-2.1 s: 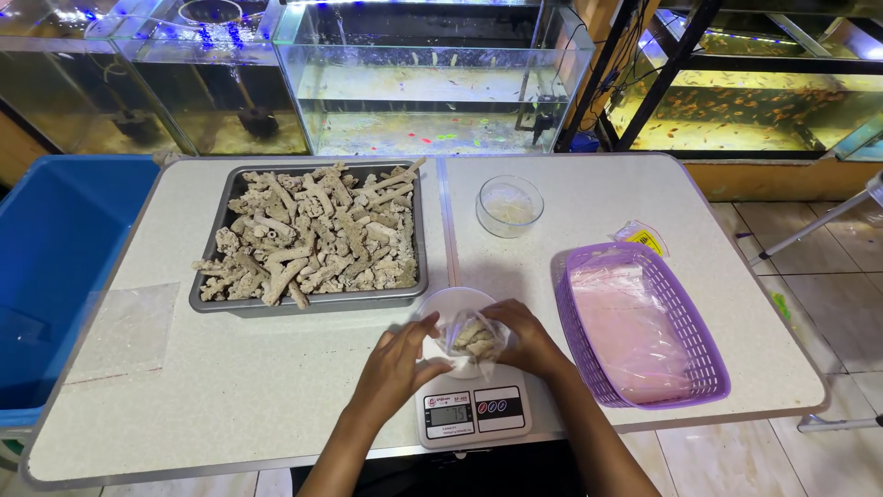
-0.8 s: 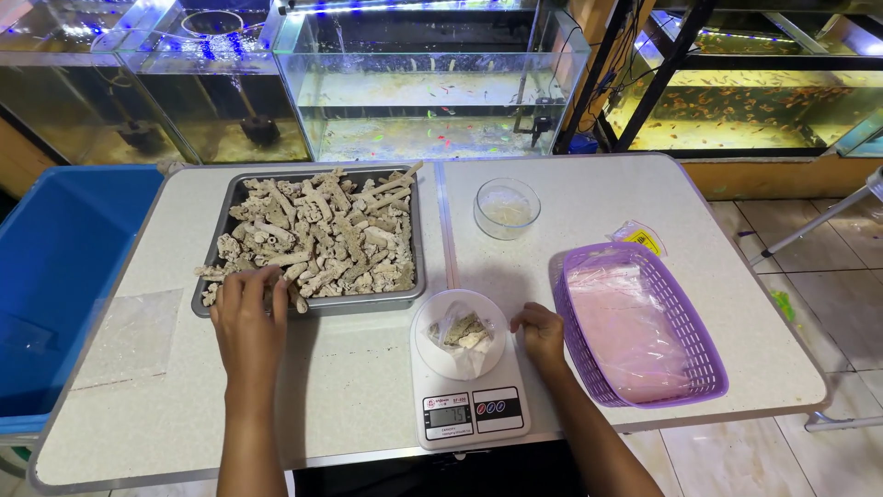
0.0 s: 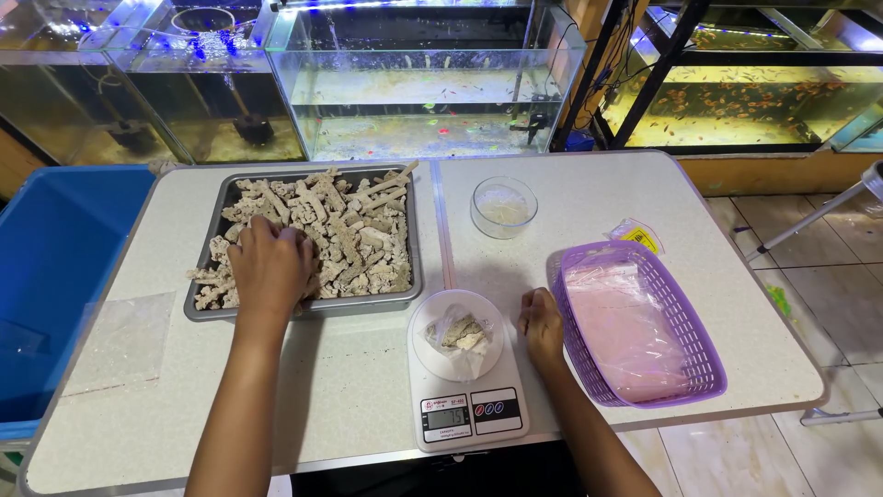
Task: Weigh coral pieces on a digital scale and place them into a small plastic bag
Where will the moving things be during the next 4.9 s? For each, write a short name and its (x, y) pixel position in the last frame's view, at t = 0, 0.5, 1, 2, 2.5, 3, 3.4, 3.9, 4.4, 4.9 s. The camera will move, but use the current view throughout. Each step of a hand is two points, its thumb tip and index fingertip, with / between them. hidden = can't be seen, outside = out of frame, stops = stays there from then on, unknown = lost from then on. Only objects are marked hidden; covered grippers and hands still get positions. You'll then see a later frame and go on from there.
short beige coral piece: hidden hidden hidden hidden hidden hidden (321, 258) (446, 353) (476, 336) (479, 337)
left hand: (307, 244)/(293, 242) (306, 236)/(278, 231) (303, 241)/(290, 241) (322, 254)/(311, 251) (316, 244)/(309, 236) (322, 250)/(313, 245) (330, 259)/(319, 253) (445, 349)/(434, 327) (446, 338)/(478, 329) (456, 330)/(468, 344)
right hand: (539, 296)/(521, 323) (531, 304)/(516, 312) (532, 304)/(514, 313) (529, 307)/(518, 340) (530, 307)/(512, 318) (529, 308)/(511, 318) (528, 308)/(512, 331) (530, 306)/(515, 321) (529, 309)/(520, 344) (527, 307)/(518, 342)

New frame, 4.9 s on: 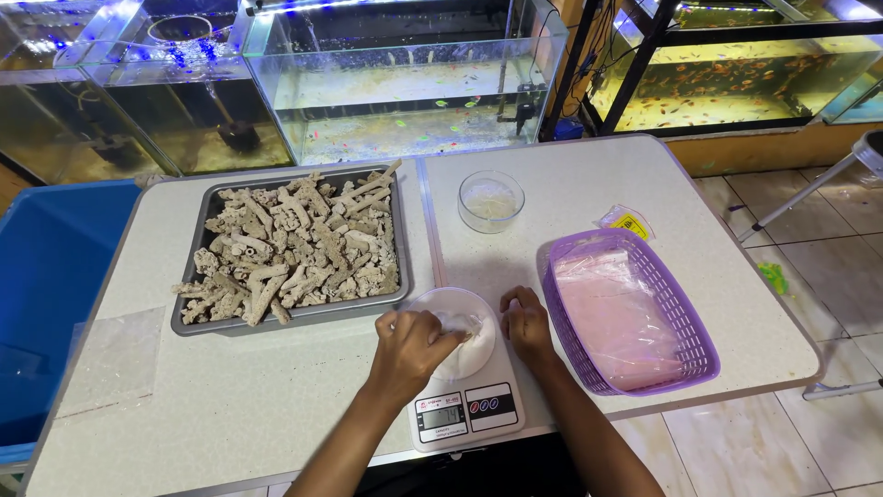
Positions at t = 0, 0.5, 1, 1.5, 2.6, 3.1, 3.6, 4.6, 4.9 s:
small clear plastic bag of coral: (462, 330) (462, 330) (462, 330) (462, 330) (455, 336) (452, 335) (444, 332) (452, 342) (459, 335)
left hand: (441, 330)/(454, 342) (428, 347)/(451, 328) (424, 362)/(436, 339) (421, 355)/(433, 351) (432, 339)/(447, 321) (438, 331)/(447, 324) (395, 349)/(438, 317) (458, 377)/(426, 314) (448, 354)/(425, 302)
right hand: (515, 301)/(509, 337) (512, 303)/(506, 332) (512, 303)/(507, 335) (511, 303)/(506, 336) (470, 343)/(471, 329) (453, 354)/(460, 327) (456, 342)/(460, 331) (482, 327)/(485, 323) (474, 371)/(473, 318)

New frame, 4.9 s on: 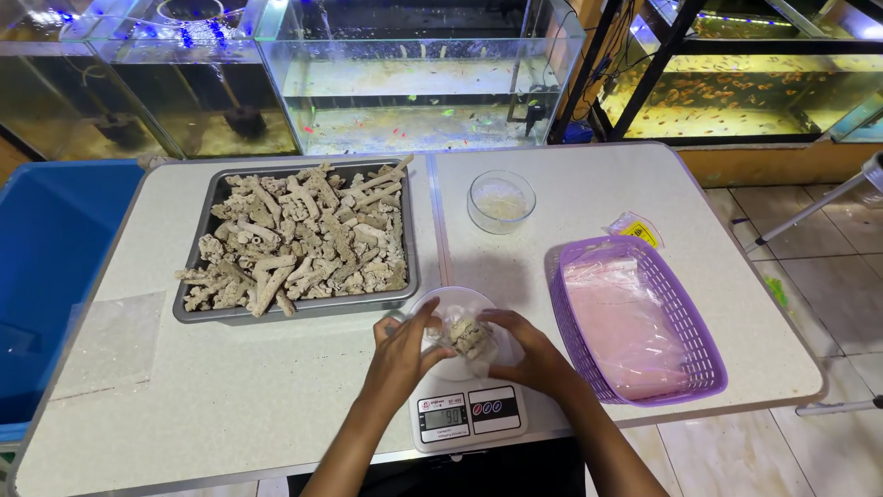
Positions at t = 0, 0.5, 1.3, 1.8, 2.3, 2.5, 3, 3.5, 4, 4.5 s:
left hand: (454, 356)/(434, 303) (442, 361)/(433, 313) (371, 340)/(365, 348) (250, 308)/(241, 293) (189, 282)/(186, 273) (179, 285)/(173, 277) (185, 279)/(179, 276) (189, 275)/(180, 276) (192, 265)/(183, 264) (181, 287)/(172, 286)
right hand: (480, 374)/(481, 320) (477, 354)/(478, 313) (502, 313)/(495, 296) (502, 293)/(503, 282) (504, 295)/(505, 289) stops

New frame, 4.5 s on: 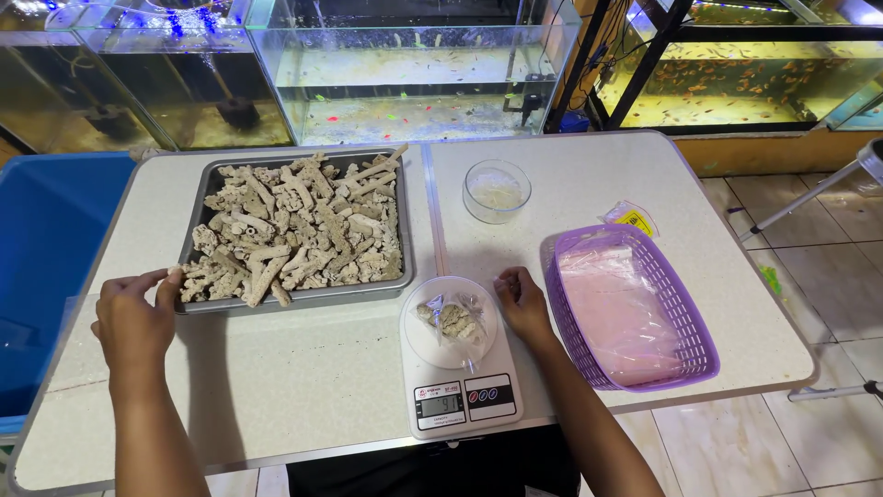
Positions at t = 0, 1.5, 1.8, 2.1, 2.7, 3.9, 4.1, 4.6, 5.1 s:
small pale coral fragment: hidden (187, 265) (204, 263) (397, 338) hidden hidden hidden hidden hidden
left hand: (177, 277)/(168, 276) (182, 262)/(174, 265) (196, 258)/(188, 266) (388, 336)/(386, 324) (466, 316)/(459, 328) (454, 317)/(453, 321) (456, 331)/(449, 322) (443, 330)/(444, 320) (432, 345)/(453, 325)

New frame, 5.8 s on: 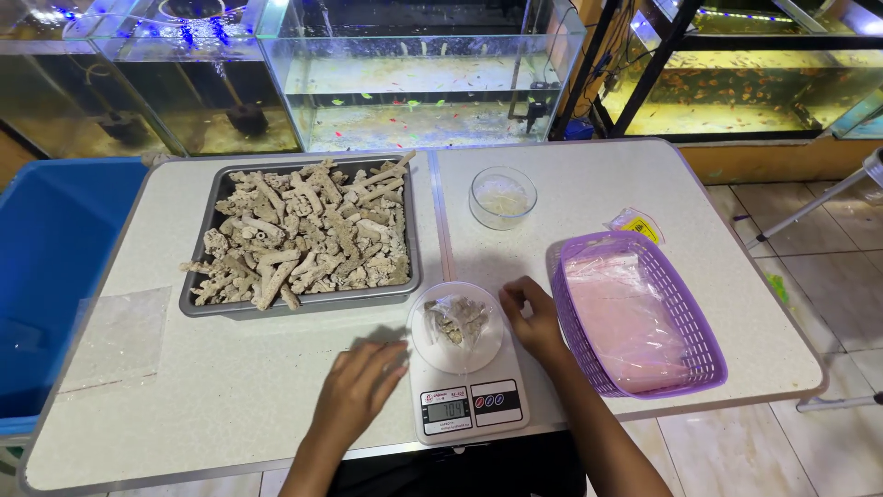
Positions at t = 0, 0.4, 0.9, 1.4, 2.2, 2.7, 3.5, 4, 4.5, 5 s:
small grayish coral fragment: hidden hidden hidden hidden hidden hidden hidden hidden (209, 290) (367, 315)
left hand: (402, 372)/(404, 346) (427, 362)/(452, 347) (420, 353)/(427, 349) (424, 391)/(426, 369) (293, 353)/(291, 324) (223, 300)/(216, 298) (210, 296)/(201, 297) (217, 292)/(209, 284) (205, 290)/(199, 289) (358, 322)/(358, 324)
right hand: (502, 296)/(505, 300) (458, 349)/(487, 338) (502, 322)/(513, 328) (501, 340)/(516, 354) (505, 266)/(504, 253) (494, 285)/(494, 275) (493, 287)/(491, 285) stops

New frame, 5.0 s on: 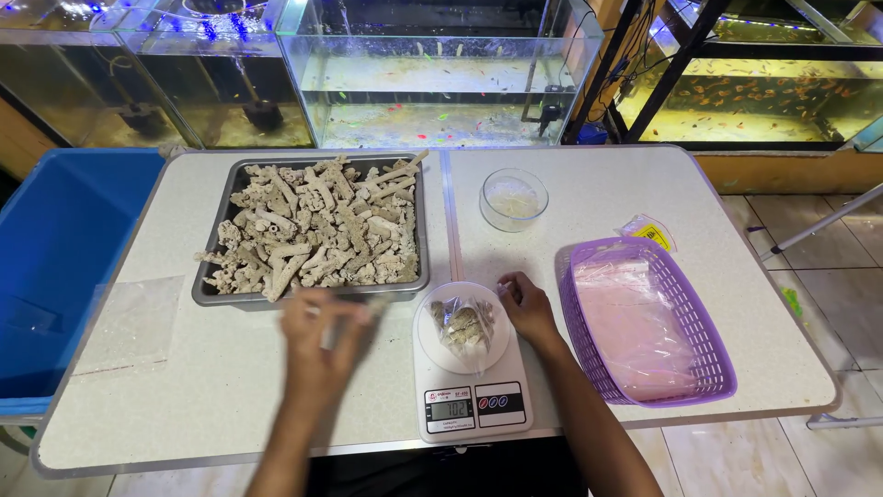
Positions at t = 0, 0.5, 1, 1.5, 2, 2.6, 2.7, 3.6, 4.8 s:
small grayish coral fragment: (375, 309) (458, 331) hidden hidden hidden hidden hidden hidden hidden
left hand: (366, 316)/(366, 318) (460, 348)/(450, 348) (487, 332)/(480, 318) (486, 316)/(477, 321) (473, 310)/(472, 320) (473, 377)/(476, 351) (456, 382)/(462, 351) (346, 353)/(349, 354) (275, 235)/(272, 225)

